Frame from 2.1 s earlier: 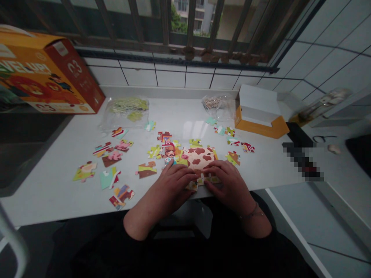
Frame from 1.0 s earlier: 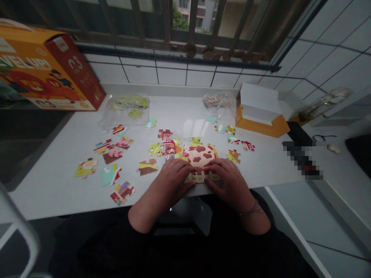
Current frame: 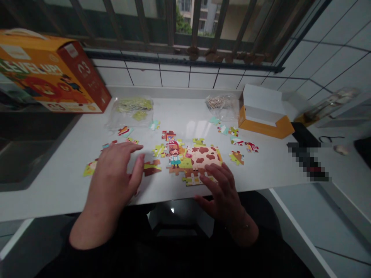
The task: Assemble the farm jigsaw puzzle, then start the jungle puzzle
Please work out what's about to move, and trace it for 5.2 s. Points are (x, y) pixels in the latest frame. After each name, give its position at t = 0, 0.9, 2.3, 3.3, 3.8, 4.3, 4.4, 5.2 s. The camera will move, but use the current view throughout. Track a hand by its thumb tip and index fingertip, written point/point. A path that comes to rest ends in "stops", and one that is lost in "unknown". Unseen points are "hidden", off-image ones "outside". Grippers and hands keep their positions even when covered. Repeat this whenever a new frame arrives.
multicolored red, blue and orange puzzle piece: (132, 191) (137, 189) hidden (143, 164) stops
mint puzzle piece with white and dark details: (223, 129) (223, 129) (223, 129) (223, 129) (222, 127) (219, 126) (218, 125) (212, 123)
left hand: (143, 158)/(145, 150) (137, 192)/(139, 194) (156, 163)/(158, 153) (188, 167)/(189, 155) (188, 168)/(189, 157) (191, 170)/(195, 161) (194, 174)/(200, 163) (193, 174)/(200, 164)
right hand: (196, 195)/(199, 177) (190, 190)/(188, 183) (195, 184)/(190, 181) (216, 160)/(212, 156) (219, 131)/(224, 127) (215, 132)/(215, 124) (214, 130)/(213, 122) (218, 127)/(215, 119)

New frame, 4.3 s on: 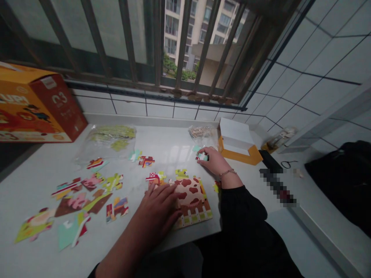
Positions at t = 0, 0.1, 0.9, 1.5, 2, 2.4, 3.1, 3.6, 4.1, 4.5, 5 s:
mint puzzle piece with white and dark details: (202, 156) (201, 155) (196, 154) (191, 153) (191, 153) (191, 153) (189, 152) (190, 154) (191, 161) stops
lime-green puzzle piece with red detail: hidden hidden hidden (208, 159) (193, 170) stops
right hand: (199, 162)/(199, 154) (198, 161)/(197, 152) (202, 157)/(199, 150) (207, 162)/(211, 161) (195, 168)/(195, 166) (193, 171)/(194, 168) (191, 157)/(191, 152) (191, 159)/(190, 152) (193, 168)/(191, 161) (192, 169)/(190, 166) (192, 168)/(191, 168)

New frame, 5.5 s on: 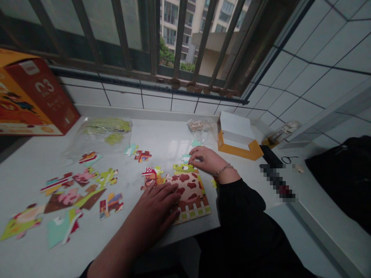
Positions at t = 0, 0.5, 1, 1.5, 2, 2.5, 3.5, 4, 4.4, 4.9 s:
plain mint sky puzzle piece: (197, 144) (197, 144) (197, 148) (195, 149) (196, 150) (177, 159) (174, 167) stops
mint puzzle piece with red and white stripe: hidden hidden hidden hidden hidden hidden (217, 164) (216, 163) (167, 162) (144, 161)
red barn puzzle piece with white trim: (233, 170) (233, 170) (233, 170) (233, 170) (233, 170) (233, 170) (226, 156) (227, 165) (229, 173) (229, 173)
left hand: (174, 210)/(181, 198) (174, 209)/(182, 198) (174, 209)/(182, 198) (173, 209)/(181, 198) (174, 210)/(182, 197) (174, 209)/(181, 198) (176, 215)/(183, 196) (177, 224)/(182, 197) (177, 224)/(183, 195) (180, 228)/(184, 197)
right hand: (190, 162)/(190, 163) (192, 159)/(191, 160) (198, 153)/(197, 145) (201, 154)/(198, 146) (199, 153)/(196, 147) (182, 163)/(178, 164) (222, 159)/(220, 156) (216, 167)/(215, 162) (169, 166)/(169, 161) (149, 168)/(146, 167)

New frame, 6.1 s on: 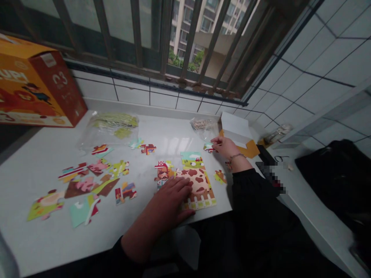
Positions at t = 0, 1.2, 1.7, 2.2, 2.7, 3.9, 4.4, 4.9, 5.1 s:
multicolored red, blue and orange puzzle piece: (125, 192) (125, 192) (125, 192) (125, 192) (125, 192) (125, 192) (125, 192) (137, 187) (141, 185)
mint puzzle piece with red and white stripe: (209, 147) (213, 153) stops
red barn puzzle piece with white trim: hidden (232, 165) (231, 165) (166, 157) (163, 161) (230, 170) stops
left hand: (189, 212)/(194, 192) (193, 211)/(199, 190) (195, 214)/(199, 194) (196, 217)/(200, 191) (199, 218)/(200, 193) unknown
right hand: (212, 147)/(210, 143) (229, 168)/(230, 163) (228, 169)/(228, 160) (167, 164)/(162, 154) (168, 166)/(167, 157) (231, 176)/(233, 172) (150, 205)/(140, 192) unknown

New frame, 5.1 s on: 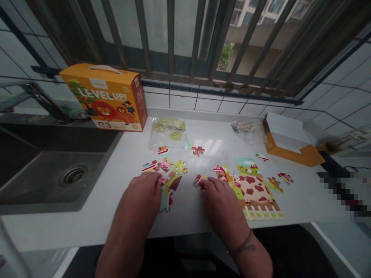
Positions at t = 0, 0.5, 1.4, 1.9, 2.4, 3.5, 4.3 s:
mint sky puzzle piece with red roof edge: (166, 201) (163, 199) (180, 205) (228, 154) (221, 156) (218, 160) (218, 159)
left hand: (160, 181)/(164, 182) (146, 187)/(155, 183) (172, 209)/(179, 198) (219, 198)/(224, 192) (229, 198)/(230, 194) (230, 199)/(231, 194) (180, 152)/(178, 147)
right hand: (204, 193)/(198, 187) (164, 236)/(160, 219) (180, 214)/(179, 202) (229, 154)/(228, 150) (223, 154)/(224, 152) (220, 161)/(220, 157) (244, 140)/(241, 148)

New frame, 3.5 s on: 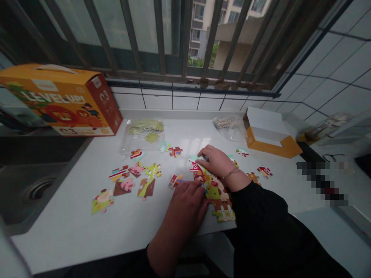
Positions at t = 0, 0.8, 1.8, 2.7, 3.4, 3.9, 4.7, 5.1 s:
mint and lime-green puzzle piece: (165, 147) (162, 148) (161, 155) (207, 156) (207, 158) (208, 161) stops
left hand: (205, 202)/(206, 196) (154, 155)/(153, 151) (158, 161)/(153, 159) (201, 185)/(203, 177) (201, 186)/(203, 176) (204, 184)/(203, 178) (214, 188)/(212, 180) (197, 182)/(195, 172)
right hand: (198, 161)/(199, 157) (218, 138)/(217, 146) (220, 136)/(217, 145) (207, 152)/(208, 151) (208, 152)/(210, 153) (239, 130)/(228, 140) (237, 137)/(230, 150) (247, 137)/(235, 148)

